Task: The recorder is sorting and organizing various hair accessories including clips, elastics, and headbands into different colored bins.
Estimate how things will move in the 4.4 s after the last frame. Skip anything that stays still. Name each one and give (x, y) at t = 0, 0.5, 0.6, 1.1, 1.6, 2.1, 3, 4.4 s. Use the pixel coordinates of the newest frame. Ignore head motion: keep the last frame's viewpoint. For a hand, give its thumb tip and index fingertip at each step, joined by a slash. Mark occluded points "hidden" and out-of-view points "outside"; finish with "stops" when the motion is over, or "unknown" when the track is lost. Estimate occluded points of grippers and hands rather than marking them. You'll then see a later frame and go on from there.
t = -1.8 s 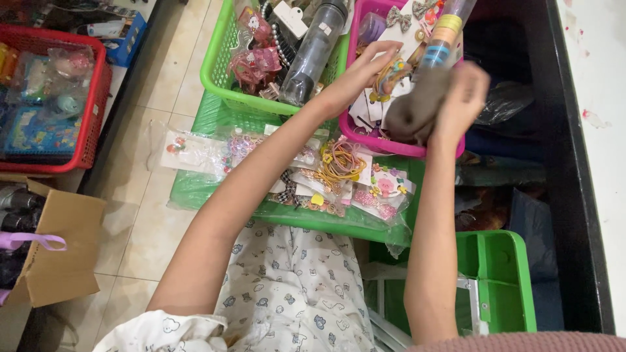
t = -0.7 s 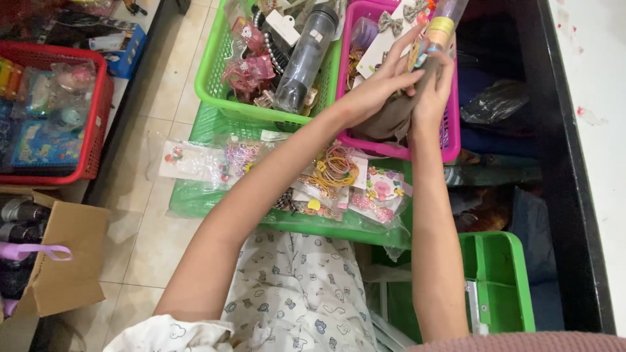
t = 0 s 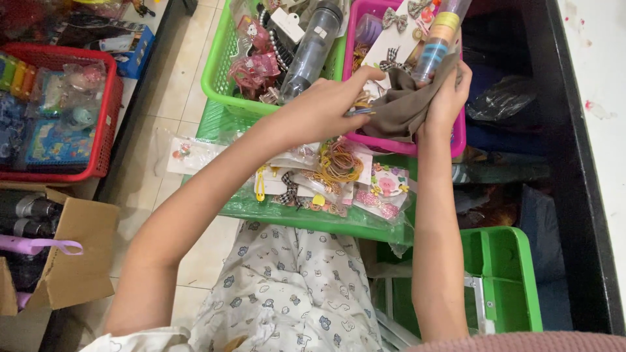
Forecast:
brown cloth: (405, 106) (400, 107) (400, 106) (407, 107) (460, 83) (489, 89) (468, 76) (460, 89)
bunch of multicolored hair ties: (362, 102) (345, 161) (345, 160) (351, 168) (350, 148) stops
left hand: (366, 121)/(380, 75) (343, 189)/(372, 158) (340, 194)/(372, 157) (352, 194)/(363, 150) (393, 130)/(407, 125) (388, 139)/(401, 141) (439, 144)/(416, 139) (401, 134)/(412, 129)
right hand: (453, 63)/(452, 57) (450, 62)/(447, 57) (449, 63)/(446, 56) (462, 56)/(457, 50) (548, 36)/(550, 22) (564, 39)/(562, 36) (564, 37)/(570, 22) (539, 60)/(543, 52)

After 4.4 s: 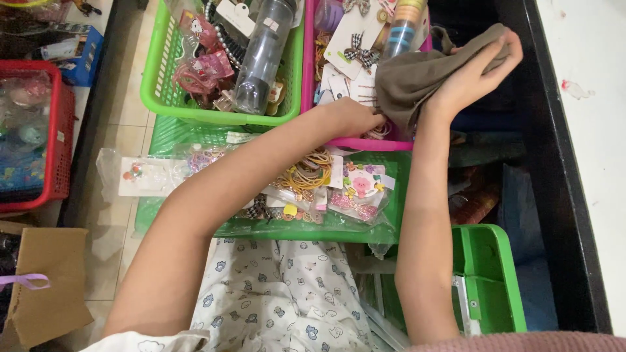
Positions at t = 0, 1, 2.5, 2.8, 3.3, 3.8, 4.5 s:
brown cloth: (423, 78) (425, 76) (374, 72) (360, 88) (363, 112) (387, 96) (385, 89)
bunch of beige hair ties: (378, 127) (362, 84) (366, 102) (362, 97) (364, 87) (353, 72) (364, 75)
left hand: (368, 131)/(379, 124) (363, 66)/(372, 77) (362, 78)/(377, 90) (357, 74)/(375, 83) (350, 55)/(372, 62) (347, 49)/(359, 64) (369, 67)/(369, 70)
right hand: (501, 41)/(506, 31) (506, 45)/(508, 30) (410, 33)/(381, 18) (381, 49)/(361, 33) (370, 56)/(359, 54) (438, 31)/(415, 39) (415, 58)/(421, 48)

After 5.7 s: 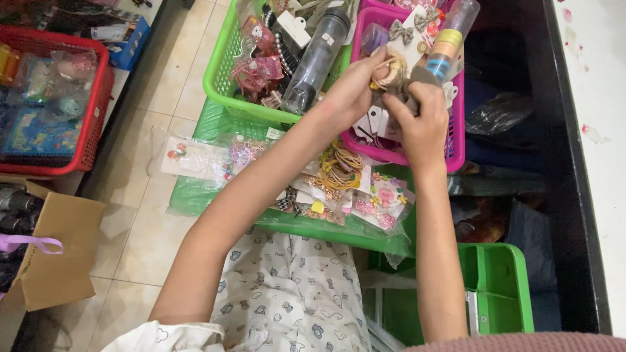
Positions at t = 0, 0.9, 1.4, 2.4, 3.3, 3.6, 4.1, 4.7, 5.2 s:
brown cloth: (409, 96) (401, 120) (408, 120) (390, 124) (411, 113) (417, 110) (408, 118) (406, 116) (400, 122)
bunch of beige hair ties: (390, 72) (396, 86) (404, 88) (397, 79) (375, 122) (388, 121) (377, 106) (355, 122) (354, 152)
left hand: (382, 45)/(400, 53) (398, 52)/(409, 65) (410, 104)/(411, 81) (404, 69)/(402, 45) (386, 121)/(394, 89) (409, 103)/(415, 92) (395, 107)/(389, 46) (361, 146)/(390, 118) (352, 188)/(375, 173)
right hand: (389, 104)/(391, 96) (412, 79)/(417, 75) (449, 73)/(440, 74) (424, 75)/(415, 65) (440, 73)/(431, 76) (443, 71)/(433, 78) (443, 72)/(434, 76) (443, 75)/(436, 76) (438, 79)/(431, 77)

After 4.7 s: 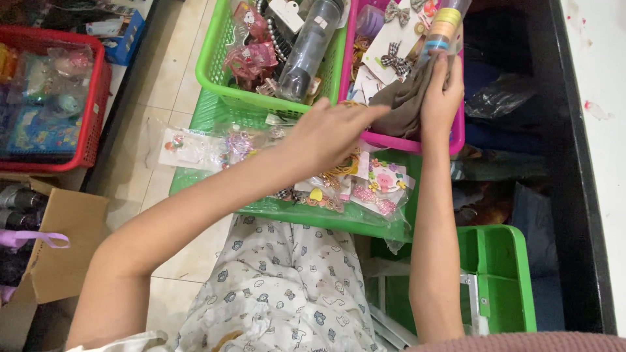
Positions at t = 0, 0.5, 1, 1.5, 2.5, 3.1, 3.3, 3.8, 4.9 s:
brown cloth: (404, 102) (398, 108) (397, 108) (397, 104) (449, 96) (450, 97) (440, 90) (390, 101) (389, 98)
bunch of beige hair ties: (350, 110) (351, 141) (349, 156) (353, 159) (344, 148) stops
white card with black hairpin: hidden hidden hidden hidden (375, 103) (381, 94) (384, 92) (374, 70) (369, 79)
left hand: (356, 135)/(385, 104) (349, 178)/(372, 162) (354, 181)/(355, 150) (358, 174)/(361, 148) (363, 87)/(365, 73) (390, 62)/(378, 55) (399, 57)/(386, 50) (375, 33)/(365, 29) (385, 41)/(381, 22)
right hand: (441, 57)/(435, 59) (436, 62)/(429, 60) (433, 61)/(428, 62) (433, 58)/(428, 56) (523, 75)/(514, 63) (532, 93)/(526, 74) (509, 74)/(503, 58) (386, 71)/(392, 63) (384, 79)/(392, 65)

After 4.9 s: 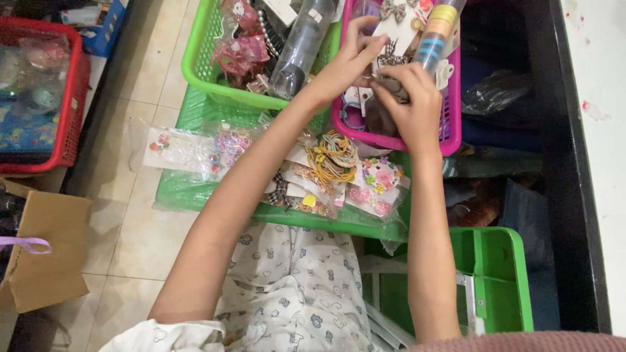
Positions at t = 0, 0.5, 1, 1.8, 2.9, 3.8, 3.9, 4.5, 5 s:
brown cloth: (384, 103) (405, 104) (381, 105) (385, 98) (394, 107) (396, 108) (391, 107) (389, 112) (355, 121)
white card with black hairpin: (364, 82) (379, 77) (370, 90) (373, 79) (377, 71) (362, 108) (358, 130) (338, 130) (307, 141)
left hand: (380, 45)/(376, 25) (384, 44)/(400, 40) (392, 55)/(407, 63) (386, 51)/(404, 66) (381, 56)/(401, 62) (357, 90)/(343, 84) (350, 108)/(340, 99) (323, 124)/(315, 102) (286, 127)/(277, 112)
right hand: (380, 84)/(388, 70) (435, 61)/(443, 50) (384, 72)/(401, 55) (375, 73)/(401, 53) (415, 62)/(428, 68) (396, 77)/(401, 75) (394, 79)/(399, 77) (401, 79)/(404, 80) (345, 104)/(351, 102)

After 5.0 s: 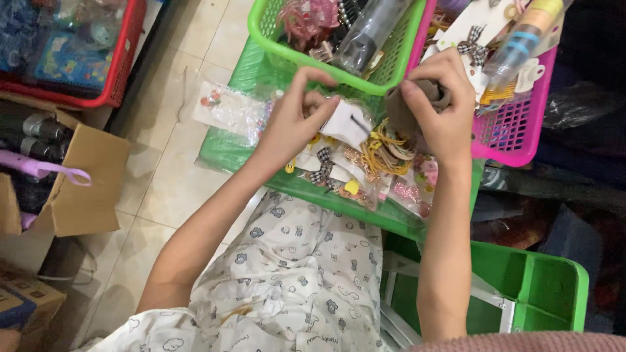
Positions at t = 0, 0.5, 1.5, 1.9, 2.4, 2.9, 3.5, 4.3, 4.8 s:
brown cloth: (411, 108) (423, 108) (527, 109) (536, 105) (540, 103) (536, 106) (529, 111) (482, 82) (480, 109)
white card with black hairpin: (347, 122) (341, 137) hidden hidden (320, 126) stops
white card with colored bobby pins: hidden hidden (455, 102) (455, 102) (455, 102) (469, 104) (456, 101) (452, 92) (487, 50)
left hand: (334, 103)/(328, 86) (322, 107)/(322, 87) (425, 87)/(439, 74) (418, 113)/(443, 70) (456, 98)/(439, 68) (478, 102)/(464, 98) (441, 97)/(456, 77) (455, 69)/(480, 43) (455, 54)/(463, 39)
right hand: (405, 88)/(411, 86) (423, 84)/(429, 84) outside/(625, 86) outside outside outside/(619, 92) outside/(619, 95) (469, 69)/(494, 51) (534, 53)/(537, 55)

